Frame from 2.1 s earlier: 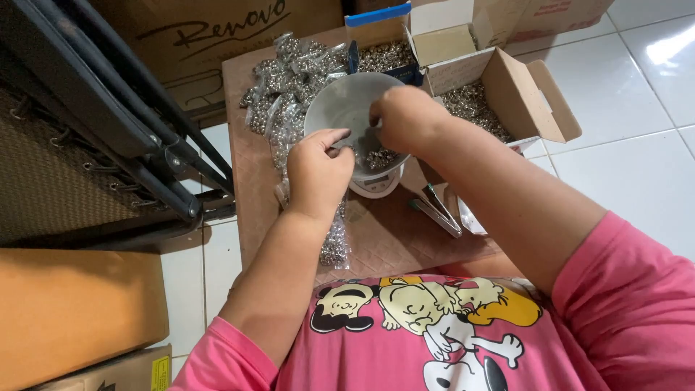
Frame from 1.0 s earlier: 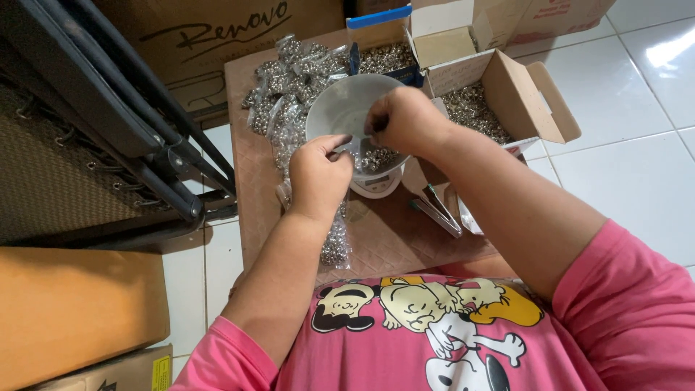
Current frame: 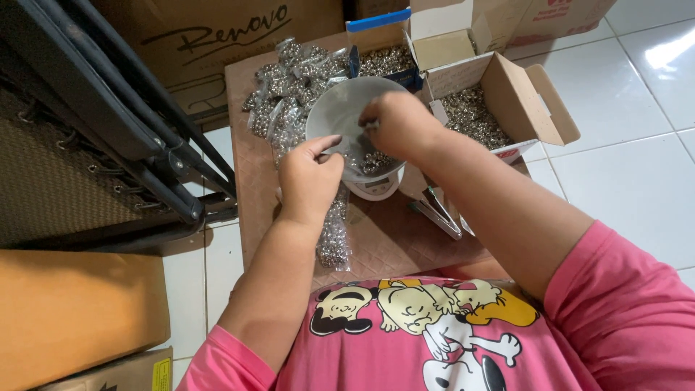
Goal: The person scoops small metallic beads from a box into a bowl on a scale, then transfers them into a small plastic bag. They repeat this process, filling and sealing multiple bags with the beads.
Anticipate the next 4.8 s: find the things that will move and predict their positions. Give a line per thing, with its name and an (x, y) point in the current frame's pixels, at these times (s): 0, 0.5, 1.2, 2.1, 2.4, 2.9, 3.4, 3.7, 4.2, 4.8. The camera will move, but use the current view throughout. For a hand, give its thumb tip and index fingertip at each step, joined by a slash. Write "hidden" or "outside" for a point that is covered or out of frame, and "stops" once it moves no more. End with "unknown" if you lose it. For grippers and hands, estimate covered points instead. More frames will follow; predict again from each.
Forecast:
right hand: (369, 128)/(362, 123) (384, 163)/(376, 161) (348, 149)/(342, 142) (378, 144)/(383, 139) (375, 161)/(371, 159) (373, 148)/(367, 144) (339, 144)/(336, 138) (377, 139)/(379, 134) (377, 163)/(372, 157) (346, 144)/(334, 127)

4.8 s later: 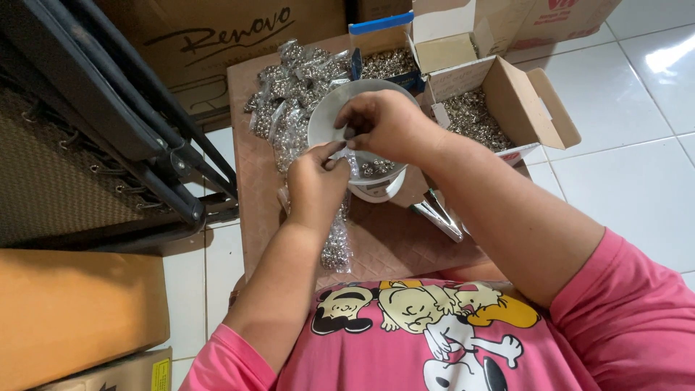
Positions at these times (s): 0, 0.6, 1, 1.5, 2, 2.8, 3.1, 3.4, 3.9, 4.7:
left hand: (343, 167)/(346, 150) (332, 162)/(334, 142) (331, 163)/(333, 145) (336, 165)/(339, 147) (340, 165)/(343, 145) (332, 164)/(333, 142) (334, 163)/(337, 145) (335, 160)/(339, 145) (334, 163)/(337, 145) (341, 161)/(342, 140)
right hand: (350, 145)/(338, 129) (382, 138)/(379, 135) (372, 165)/(372, 154) (382, 161)/(375, 160) (347, 154)/(339, 146) (388, 163)/(381, 159) (379, 165)/(378, 159) (388, 165)/(380, 163) (381, 163)/(377, 161) (358, 142)/(356, 137)

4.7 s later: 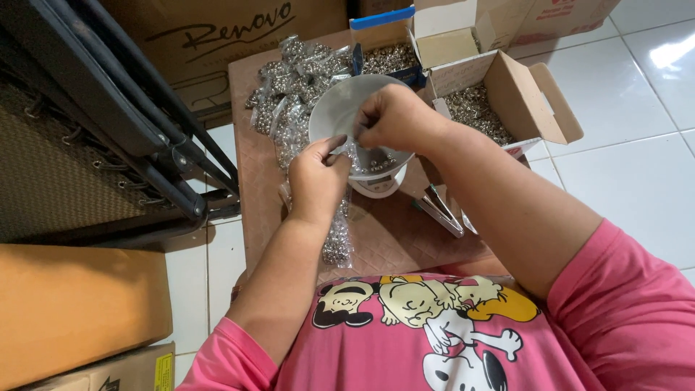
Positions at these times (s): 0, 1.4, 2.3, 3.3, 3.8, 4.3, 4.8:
left hand: (342, 157)/(343, 136) (334, 158)/(334, 136) (337, 159)/(339, 138) (337, 157)/(338, 139) (337, 157)/(340, 140) (338, 157)/(348, 153) (338, 156)/(338, 139)
right hand: (360, 138)/(357, 133) (389, 149)/(392, 147) (382, 151)/(379, 144) (372, 163)/(370, 152) (408, 152)/(402, 149) (335, 143)/(342, 137) (340, 139)/(338, 131)

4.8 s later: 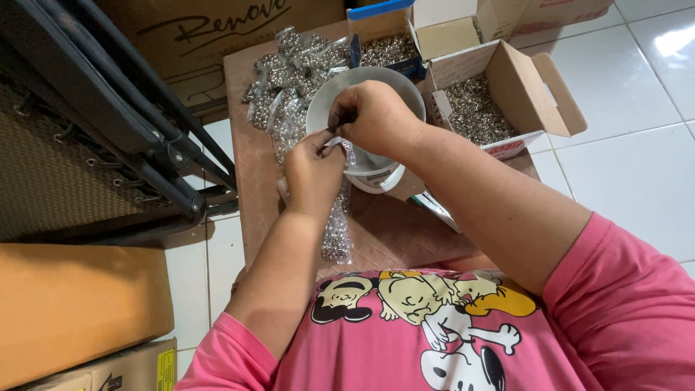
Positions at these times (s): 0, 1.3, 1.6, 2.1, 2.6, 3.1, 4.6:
small clear plastic bag: (345, 151) (346, 159) (309, 208) (301, 237) (310, 234) stops
left hand: (336, 150)/(335, 132) (363, 156)/(354, 137) (320, 213)/(319, 208) (310, 248)/(305, 244) (313, 242)/(281, 226) (236, 278)/(241, 288) (258, 309)/(258, 321)
right hand: (337, 133)/(335, 124) (346, 144)/(350, 137) (341, 190)/(327, 166) (345, 196)/(338, 180) (377, 155)/(369, 138) (465, 109)/(456, 92) (470, 138)/(463, 125)

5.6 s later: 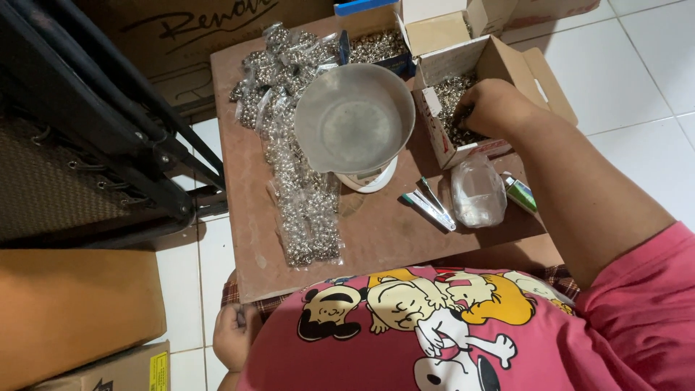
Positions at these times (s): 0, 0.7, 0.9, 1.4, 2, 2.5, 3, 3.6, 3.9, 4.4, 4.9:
handful of metallic beads: hidden hidden (454, 113) (444, 76) (360, 134) (357, 142) (366, 138) stops
right hand: (467, 124)/(457, 120) (455, 133)/(450, 128) (456, 126)/(451, 121) (441, 90)/(439, 85) (366, 134)/(357, 135) (384, 131)/(357, 134) (450, 119)/(444, 97) (462, 123)/(450, 124) (458, 128)/(451, 129) (458, 121)/(455, 119) (385, 119)/(375, 116)

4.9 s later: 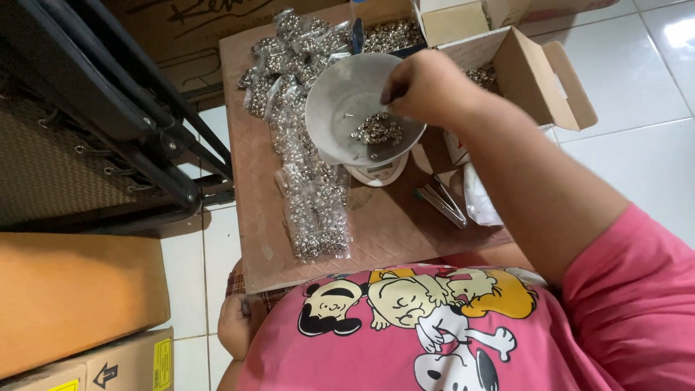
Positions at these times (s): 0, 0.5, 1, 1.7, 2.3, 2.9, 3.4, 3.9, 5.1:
small clear plastic bag: hidden hidden hidden hidden hidden (483, 187) (488, 178) (420, 177) (369, 206)
left hand: (250, 303)/(254, 314) (250, 301)/(254, 313) (251, 298)/(255, 311) (251, 298)/(252, 312) (249, 302)/(250, 315) (247, 302)/(248, 311) (245, 301)/(251, 308) (266, 229)/(266, 219) (370, 203)/(361, 210)
right hand: (394, 110)/(384, 107) (382, 115)/(368, 123) (405, 100)/(393, 99) (456, 73)/(441, 69) (493, 185)/(499, 185) (486, 190)/(488, 184) (503, 174)/(505, 169) (427, 175)/(426, 105) (373, 193)/(374, 182)

